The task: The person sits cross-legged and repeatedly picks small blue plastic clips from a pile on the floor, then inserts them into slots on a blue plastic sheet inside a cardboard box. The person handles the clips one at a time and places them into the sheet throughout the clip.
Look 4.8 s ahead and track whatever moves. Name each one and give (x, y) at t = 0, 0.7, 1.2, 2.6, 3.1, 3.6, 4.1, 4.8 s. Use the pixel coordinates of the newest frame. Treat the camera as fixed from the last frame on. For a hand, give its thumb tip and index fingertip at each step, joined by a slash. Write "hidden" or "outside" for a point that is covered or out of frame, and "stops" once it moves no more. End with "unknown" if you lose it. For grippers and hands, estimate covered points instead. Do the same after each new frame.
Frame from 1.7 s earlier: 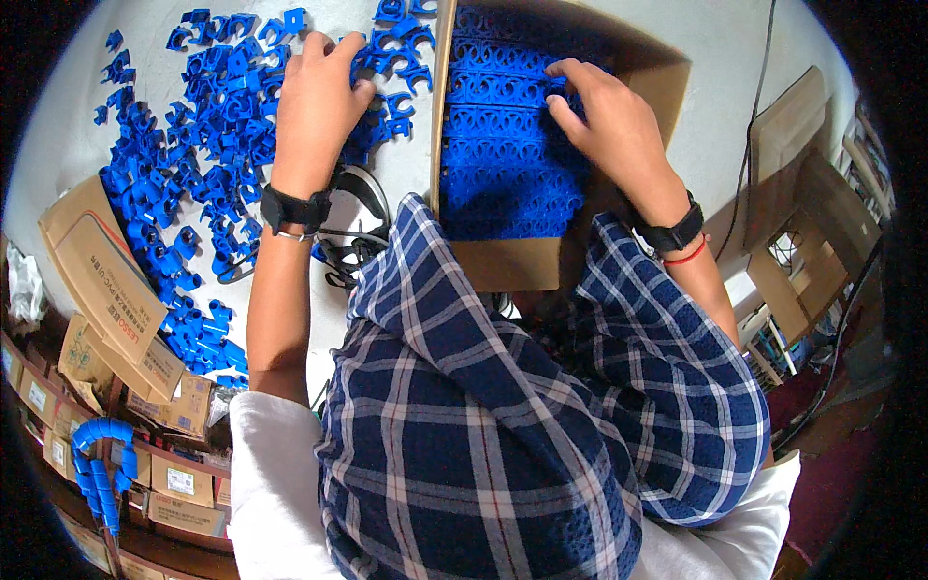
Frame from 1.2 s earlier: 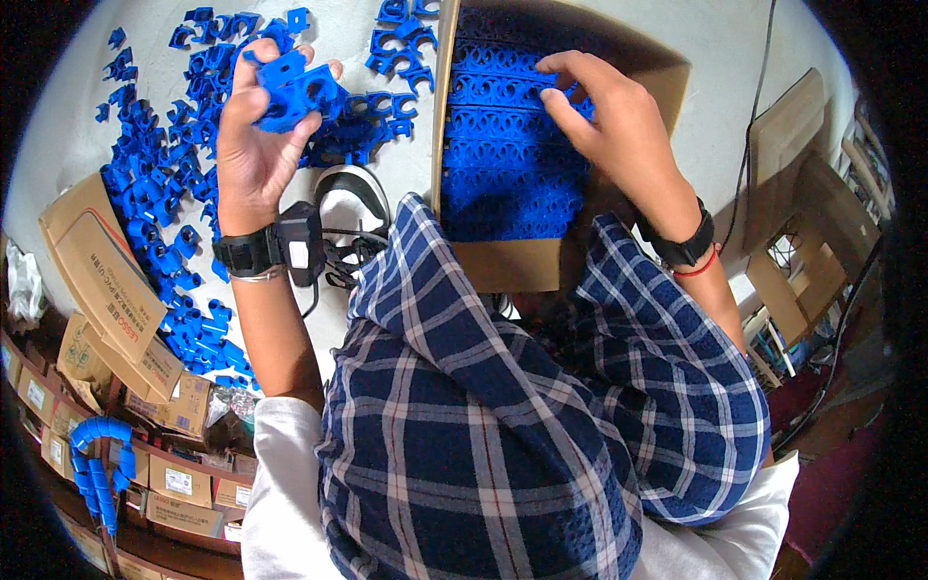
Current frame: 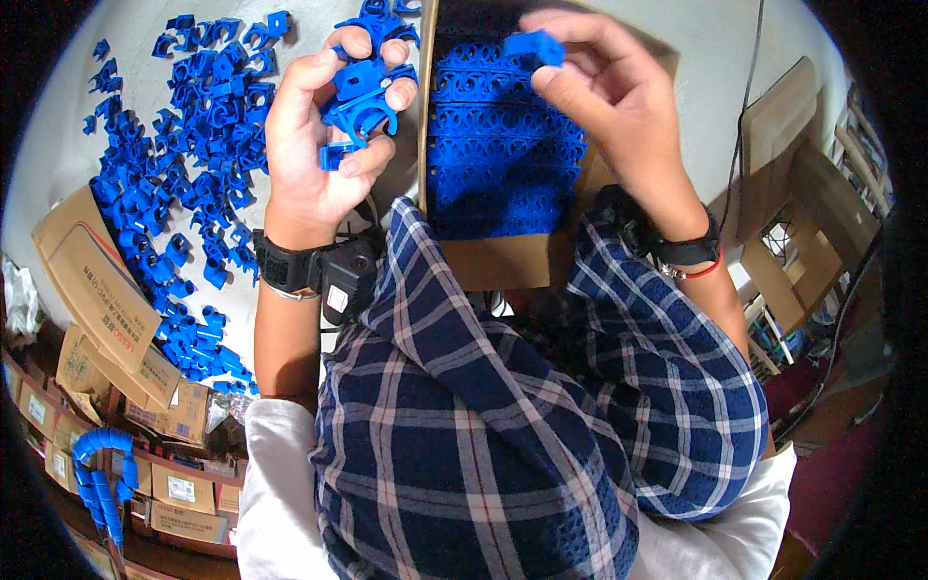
handful of blue plastic clips: (358, 101) (366, 104) (363, 104) (345, 87) (327, 96) (316, 106) (324, 112) (321, 112)
blue plastic clip: (534, 49) (611, 84) (578, 86) hidden hidden hidden hidden hidden
left hand: (310, 56)/(350, 48) (326, 55)/(363, 54) (327, 54)/(364, 53) (312, 39)/(346, 38) (292, 52)/(325, 49) (281, 63)/(312, 59) (288, 67)/(321, 64) (285, 69)/(319, 65)
right hand: (530, 64)/(529, 24) (608, 97)/(606, 65) (598, 102)/(592, 86) (604, 121)/(587, 84) (585, 118)/(582, 101) (578, 122)/(577, 102) stops

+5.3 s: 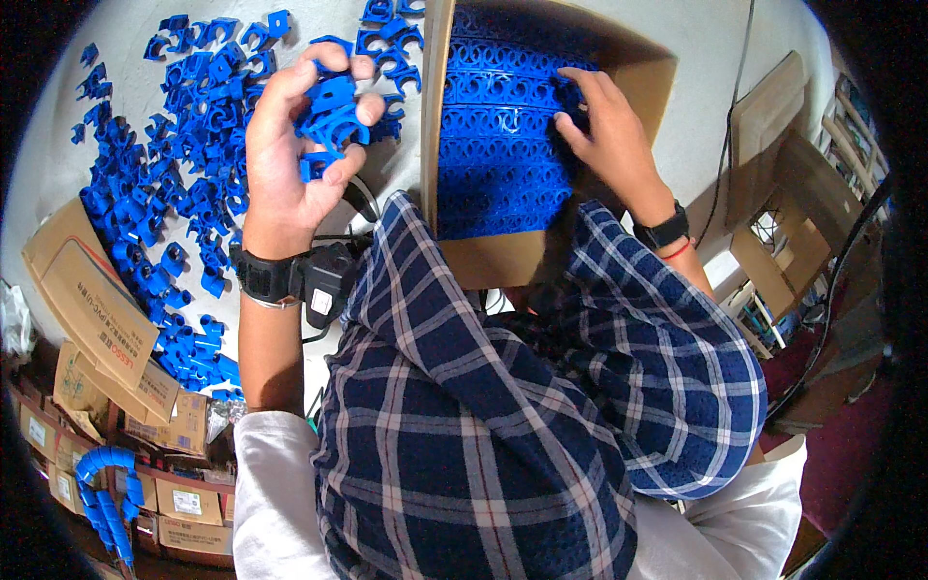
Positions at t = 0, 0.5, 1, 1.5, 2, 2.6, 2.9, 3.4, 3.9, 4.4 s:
handful of blue plastic clips: (331, 119) (515, 163) (491, 93) hidden hidden hidden hidden hidden hidden hidden
blue plastic clip: hidden (581, 87) (621, 71) (585, 93) (568, 78) (587, 72) (599, 66) (615, 66) (610, 67) (606, 68)
left hand: (295, 63)/(338, 61) (593, 98)/(593, 132) (571, 79)/(567, 76) (491, 109)/(509, 90) (535, 134)/(534, 117) (538, 117)/(537, 110) (535, 115)/(535, 111) (530, 114)/(536, 110) (525, 109)/(535, 108) (544, 107)/(544, 102)
right hand: (563, 112)/(565, 73) (600, 124)/(573, 50) (645, 84)/(612, 53) (593, 110)/(582, 101) (581, 99)/(581, 81) (607, 90)/(607, 79) (615, 85)/(615, 69) (627, 80)/(626, 64) (657, 68)/(642, 55) (622, 85)/(621, 72)

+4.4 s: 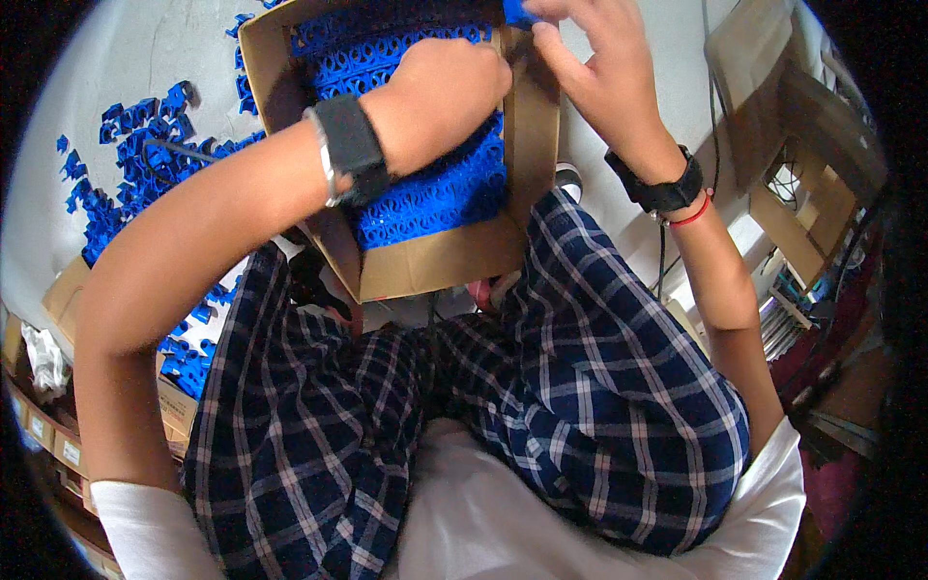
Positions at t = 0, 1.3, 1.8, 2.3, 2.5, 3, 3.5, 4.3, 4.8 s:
blue plastic clip: (518, 12) (492, 59) hidden hidden hidden hidden hidden hidden hidden
left hand: (472, 84)/(474, 78) (430, 183)/(428, 181) unknown
right hand: (547, 26)/(539, 10) (504, 65)/(500, 59) (497, 76)/(482, 55) (489, 89)/(482, 71) (487, 91)/(481, 70) (500, 82)/(480, 68) (501, 82)/(476, 68) (491, 79)/(476, 70) (499, 70)/(479, 55)

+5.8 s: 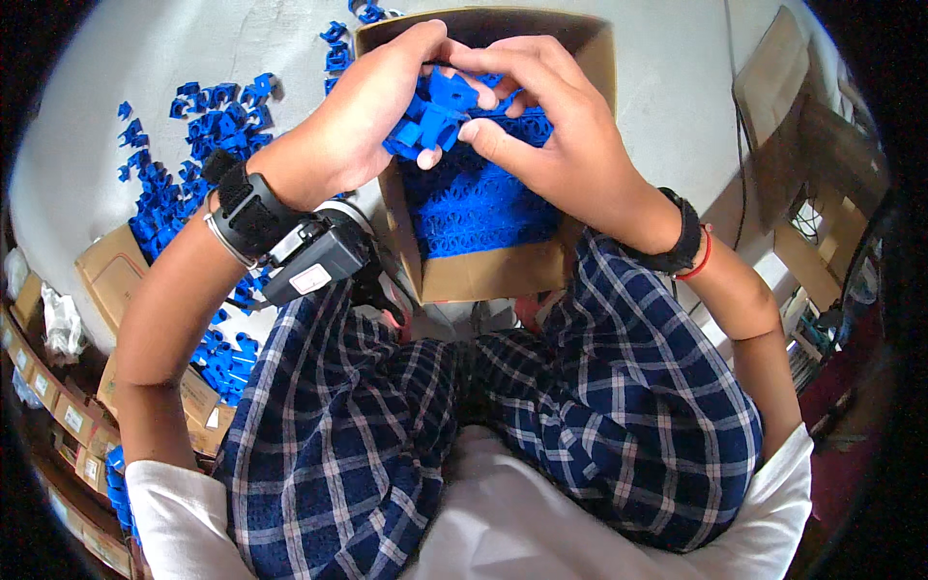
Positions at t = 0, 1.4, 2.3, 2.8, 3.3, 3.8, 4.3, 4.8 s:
handful of blue plastic clips: (434, 115) (375, 111) (372, 106) (378, 110) (381, 111) (357, 93) stops
blue plastic clip: hidden (435, 44) (442, 40) (449, 28) (438, 35) (444, 80) (439, 98) hidden
left hand: (447, 19)/(481, 66) (426, 55)/(426, 55) (404, 41)/(422, 44) (425, 52)/(432, 43) (421, 43)/(430, 40) (378, 25)/(391, 23) (379, 34)/(390, 38) (375, 34)/(386, 37)
right hand: (471, 123)/(468, 61) (447, 49)/(434, 42) (439, 68)/(442, 40) (436, 53)/(436, 23) (455, 50)/(449, 22) (451, 90)/(440, 74) (442, 106)/(439, 95) (441, 109)/(443, 100)

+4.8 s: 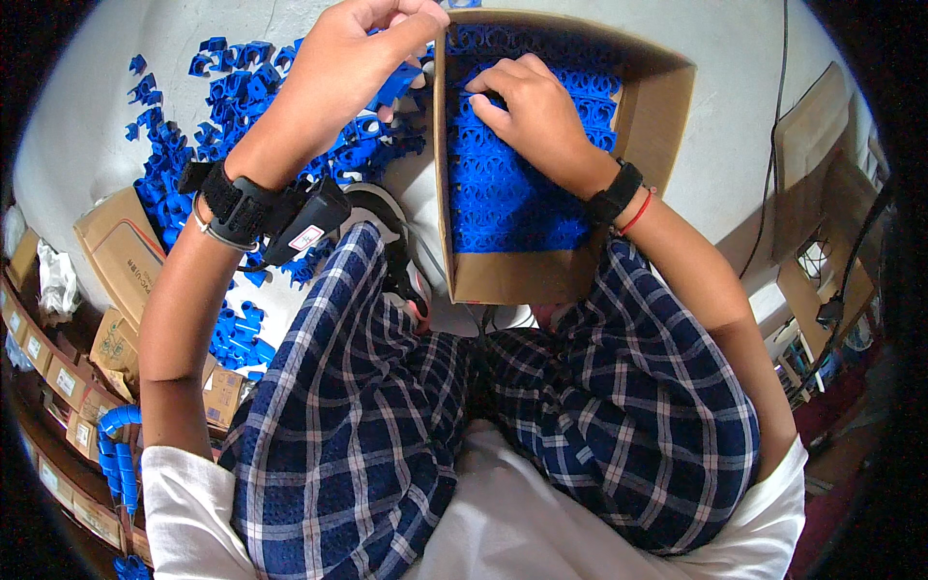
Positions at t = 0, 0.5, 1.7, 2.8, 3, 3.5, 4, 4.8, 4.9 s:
blue plastic clip: hidden hidden (523, 24) (511, 93) (513, 94) hidden hidden hidden hidden
left hand: (428, 21)/(436, 24) (429, 23)/(437, 26) (450, 10)/(468, 50) (440, 19)/(455, 45) (438, 18)/(452, 41) stops
right hand: (478, 101)/(480, 92) (482, 96)/(485, 92) (523, 47)/(533, 6) (503, 101)/(503, 82) (506, 99)/(505, 86) (508, 96)/(510, 90) (498, 99)/(495, 86) (494, 105)/(486, 91) (494, 106)/(484, 92)

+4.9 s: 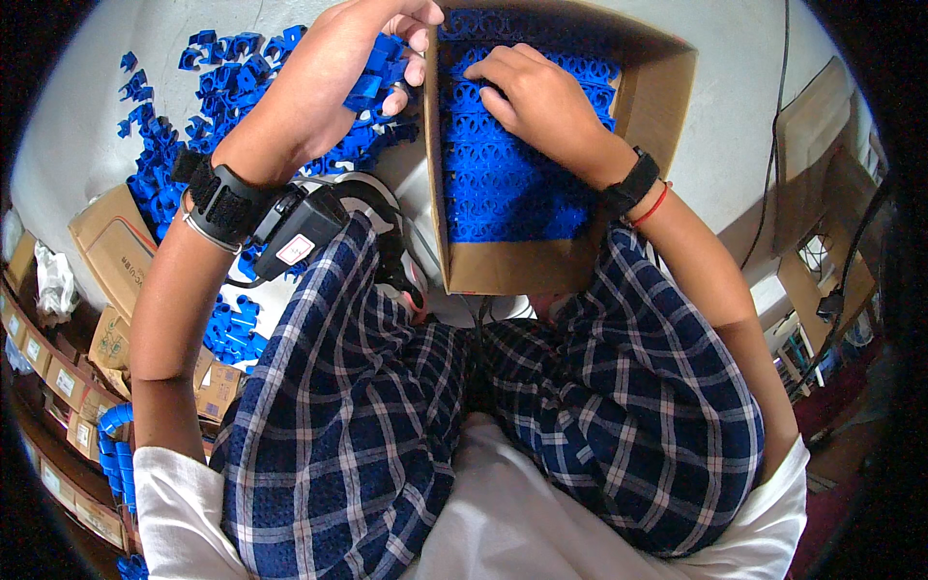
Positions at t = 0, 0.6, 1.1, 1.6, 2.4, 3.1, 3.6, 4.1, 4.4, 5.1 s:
handful of blue plastic clips: (378, 72) (378, 73) (376, 72) (376, 71) (373, 73) (374, 72) (375, 74) (377, 74) (404, 79) (523, 91)
left hand: (424, 2)/(434, 27) (419, 2)/(435, 25) (417, 0)/(430, 27) (416, 4)/(432, 26) (412, 3)/(430, 28) (418, 6)/(427, 30) (418, 4)/(428, 31) (421, 7)/(430, 31) outside/(466, 39) outside/(590, 40)
right hand: (487, 93)/(476, 79) (487, 93)/(478, 77) (493, 85)/(490, 73) (485, 87)/(483, 76) (489, 88)/(478, 74) (489, 84)/(487, 76) (483, 87)/(491, 83) (483, 80)/(485, 68) (551, 24)/(544, 16) (548, 107)/(567, 63)

